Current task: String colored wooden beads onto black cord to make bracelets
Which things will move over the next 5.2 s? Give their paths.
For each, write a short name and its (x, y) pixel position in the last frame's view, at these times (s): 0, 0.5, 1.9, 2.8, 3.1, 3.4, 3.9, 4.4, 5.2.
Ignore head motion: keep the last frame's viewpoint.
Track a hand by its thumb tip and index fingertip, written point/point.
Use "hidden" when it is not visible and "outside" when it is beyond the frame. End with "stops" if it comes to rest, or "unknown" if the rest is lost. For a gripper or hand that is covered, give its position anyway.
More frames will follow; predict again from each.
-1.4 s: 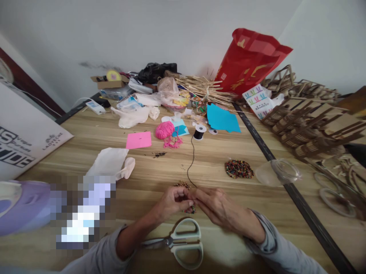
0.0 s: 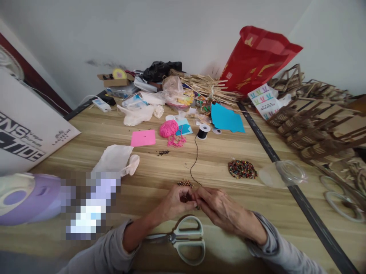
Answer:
left hand: (201, 206)/(194, 205) (197, 197)/(194, 199) (197, 196)/(194, 198) (198, 201)/(196, 201) (197, 199)/(196, 200) stops
right hand: (198, 202)/(197, 206) (197, 196)/(194, 196) (200, 200)/(192, 199) (200, 200)/(191, 199) (198, 200)/(190, 196) (198, 202)/(192, 199) (197, 199)/(193, 199) (197, 197)/(196, 201) (197, 194)/(197, 198)

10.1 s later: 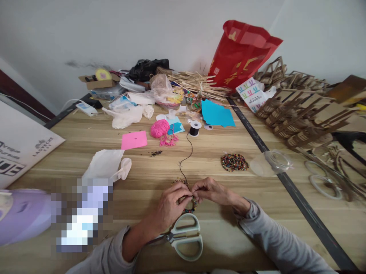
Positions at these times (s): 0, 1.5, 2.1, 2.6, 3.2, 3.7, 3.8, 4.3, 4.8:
colored wooden bead bracelet: (192, 205) (192, 206) (193, 206) (190, 206) (186, 198) (186, 195) (185, 195) (184, 193) (187, 195)
black cord: (182, 161) (184, 162) (183, 162) (187, 161) (189, 161) (187, 159) (185, 161) stops
left hand: (191, 196)/(194, 199) (188, 202)/(190, 204) (189, 197)/(191, 198) (194, 198)/(193, 202) (191, 192)/(188, 195) stops
right hand: (192, 194)/(195, 200) (191, 195)/(192, 199) (192, 195)/(193, 197) (194, 194)/(192, 195) (191, 191)/(191, 190) (193, 183)/(194, 185) (195, 182)/(195, 182) (191, 193)/(195, 195) (190, 191)/(193, 195)

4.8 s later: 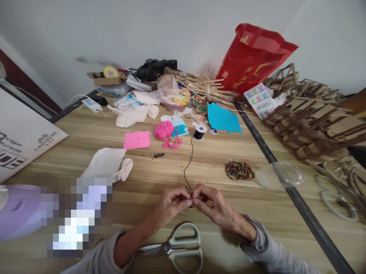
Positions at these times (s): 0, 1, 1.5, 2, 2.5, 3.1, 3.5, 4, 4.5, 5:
colored wooden bead bracelet: (189, 204) (191, 216) (190, 217) (186, 218) (189, 216) (191, 217) (190, 211) (187, 208) (188, 207) (190, 208)
left hand: (193, 203)/(190, 206) (193, 206)/(192, 210) (195, 211)/(193, 213) (195, 212)/(193, 212) (194, 216)/(191, 215) (194, 208)/(192, 214) (193, 205)/(193, 210) (191, 201)/(192, 207) stops
right hand: (193, 201)/(195, 205) (197, 207)/(190, 208) (196, 212)/(193, 218) (195, 209)/(194, 213) (193, 210)/(197, 218) (195, 208)/(193, 208) (195, 206)/(194, 208) (194, 204)/(192, 206) (194, 202)/(193, 205) (192, 200)/(195, 205)

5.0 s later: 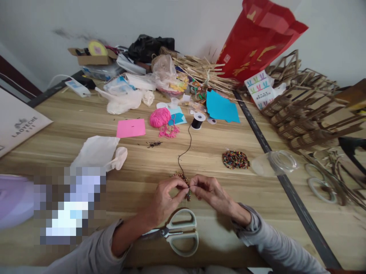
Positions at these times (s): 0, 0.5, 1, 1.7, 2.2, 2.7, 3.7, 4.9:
right hand: (190, 188)/(192, 192) (188, 190)/(191, 194) (188, 189)/(190, 193) (191, 190)/(185, 189) (192, 189)/(188, 190) (190, 187)/(190, 192) (190, 186)/(191, 191) (195, 191)/(193, 190)

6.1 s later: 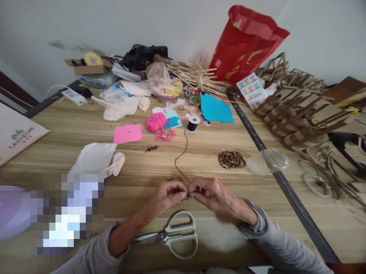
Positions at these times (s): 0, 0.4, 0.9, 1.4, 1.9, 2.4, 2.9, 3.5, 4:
colored wooden bead bracelet: (186, 196) (188, 199) (186, 202) (185, 205) (181, 198) (180, 193) (182, 190) (181, 191) (183, 193)
left hand: (188, 194)/(187, 197) (189, 199)/(186, 200) (187, 199)/(185, 199) (187, 200)/(183, 200) (186, 190)/(183, 192) (184, 188)/(179, 191) (184, 188)/(181, 192) (186, 188)/(186, 199) (187, 191)/(186, 199)
right hand: (191, 195)/(189, 196) (190, 194)/(188, 196) (190, 194)/(187, 197) (191, 197)/(189, 201) (189, 194)/(186, 186) (186, 196)/(186, 195) stops

